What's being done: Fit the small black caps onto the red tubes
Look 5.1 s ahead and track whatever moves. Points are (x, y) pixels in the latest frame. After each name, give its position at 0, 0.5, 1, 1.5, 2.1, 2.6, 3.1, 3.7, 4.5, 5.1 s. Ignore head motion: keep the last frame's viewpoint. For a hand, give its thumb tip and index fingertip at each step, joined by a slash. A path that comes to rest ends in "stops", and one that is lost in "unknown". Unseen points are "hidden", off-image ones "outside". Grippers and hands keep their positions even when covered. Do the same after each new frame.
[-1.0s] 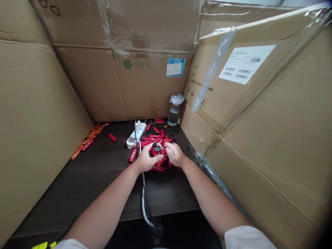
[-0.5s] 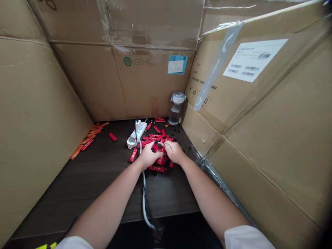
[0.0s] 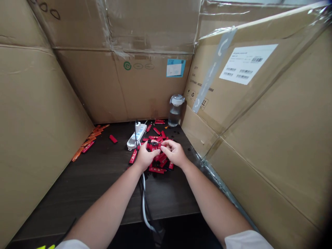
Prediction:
bunch of red tubes with black caps: (154, 146) (154, 150) (155, 151) (162, 138) (157, 147) (150, 150) (151, 150) (157, 156) (157, 149) (156, 149)
left hand: (161, 150)/(157, 143) (160, 153)/(160, 148) (161, 153)/(162, 148) (166, 144)/(164, 141) (168, 155)/(166, 147) (160, 151)/(156, 148) (161, 153)/(158, 148) (163, 162)/(163, 156) (164, 154)/(161, 147) (163, 154)/(160, 142)
right hand: (162, 147)/(162, 147) (161, 150)/(164, 150) (163, 148)/(167, 149) (171, 140)/(173, 140) (162, 147)/(158, 147) (163, 144)/(163, 146) (162, 146)/(161, 149) (164, 151)/(165, 157) (166, 143)/(165, 149) (164, 145)/(161, 144)

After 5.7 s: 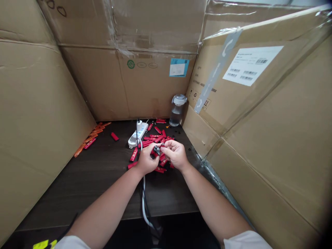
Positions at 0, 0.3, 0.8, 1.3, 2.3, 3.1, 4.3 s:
bunch of red tubes with black caps: (156, 151) (155, 150) (156, 143) (157, 146) (158, 155) (159, 150) (160, 149)
left hand: (159, 154)/(162, 146) (161, 154)/(162, 146) (158, 146)/(158, 142) unknown
right hand: (161, 147)/(165, 147) (164, 146)/(167, 148) (173, 136)/(176, 139) (171, 138)/(171, 140) (169, 141)/(168, 144) (167, 148)/(168, 153) (168, 145)/(171, 151)

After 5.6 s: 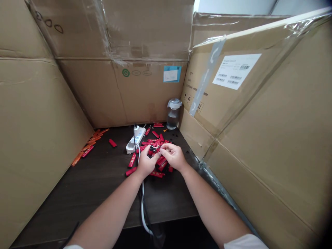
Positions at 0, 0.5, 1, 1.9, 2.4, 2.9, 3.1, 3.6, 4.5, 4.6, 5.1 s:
bunch of red tubes with black caps: (153, 151) (154, 151) (155, 151) (149, 136) (156, 150) (156, 151) (156, 151) (157, 153) (159, 153) (159, 152) (154, 150)
left hand: (161, 152)/(157, 151) (163, 156)/(160, 153) (161, 152)/(158, 152) (156, 139)/(153, 138) (164, 152)/(163, 146) (163, 151)/(163, 152) (163, 152)/(163, 150) (163, 153)/(164, 147) (165, 153)/(164, 157) (165, 154)/(164, 157) (161, 148)/(159, 146)
right hand: (160, 150)/(161, 150) (161, 152)/(164, 152) (169, 143)/(172, 145) (167, 142)/(167, 143) (164, 146)/(163, 151) (165, 145)/(168, 149) (161, 148)/(162, 153) (165, 149)/(163, 154) (166, 146)/(163, 154) (166, 146)/(163, 154) (165, 145)/(164, 148)

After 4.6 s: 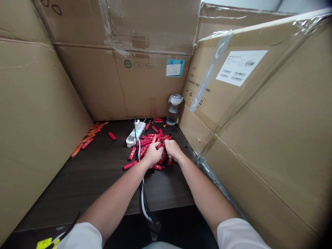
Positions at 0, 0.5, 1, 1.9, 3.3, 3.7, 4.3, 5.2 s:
bunch of red tubes with black caps: (159, 146) (154, 143) (156, 142) (153, 139) (158, 146) (161, 148) (160, 147) (157, 144)
left hand: (165, 147)/(164, 150) (161, 141)/(159, 140) (162, 143)/(161, 142) (159, 139)/(158, 140) (162, 146)/(163, 139) (165, 148)/(166, 142) (164, 147)/(163, 141) (161, 143)/(160, 142)
right hand: (166, 141)/(163, 148) (165, 138)/(164, 142) (163, 142)/(162, 143) (172, 133)/(176, 137) (164, 141)/(161, 144) (166, 143)/(165, 148) (166, 142)/(166, 148) (162, 143)/(163, 143)

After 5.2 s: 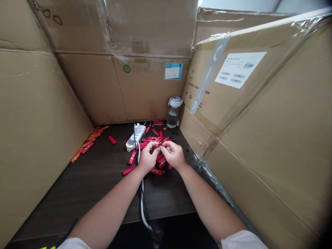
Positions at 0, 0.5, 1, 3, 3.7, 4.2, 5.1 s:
bunch of red tubes with black caps: (156, 148) (156, 151) (157, 147) (161, 151) (161, 151) (162, 153) (158, 148)
right hand: (162, 147)/(162, 147) (160, 149)/(163, 149) (172, 137)/(175, 140) (166, 148)/(167, 154) (166, 145)/(163, 148) (164, 145)/(160, 147) (162, 144)/(162, 145)

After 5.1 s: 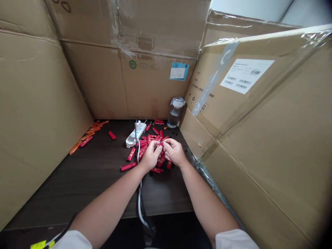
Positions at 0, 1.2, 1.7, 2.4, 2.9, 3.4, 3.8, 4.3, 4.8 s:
bunch of red tubes with black caps: (159, 146) (160, 145) (156, 141) (154, 137) hidden hidden hidden hidden hidden
red tube with printed label: (86, 141) (86, 141) (86, 141) (86, 141) (86, 141) (101, 141) (118, 140) (139, 139) (154, 150)
left hand: (163, 145)/(161, 146) (163, 146)/(163, 147) (158, 142)/(158, 142) (158, 138)/(156, 137) (118, 132)/(111, 134) (108, 136)/(104, 133) (96, 142)/(95, 138) (147, 139)/(145, 132) (163, 150)/(165, 144)
right hand: (163, 143)/(163, 143) (165, 142)/(170, 146) (170, 137)/(169, 140) (171, 138)/(169, 145) (167, 140)/(167, 146) stops

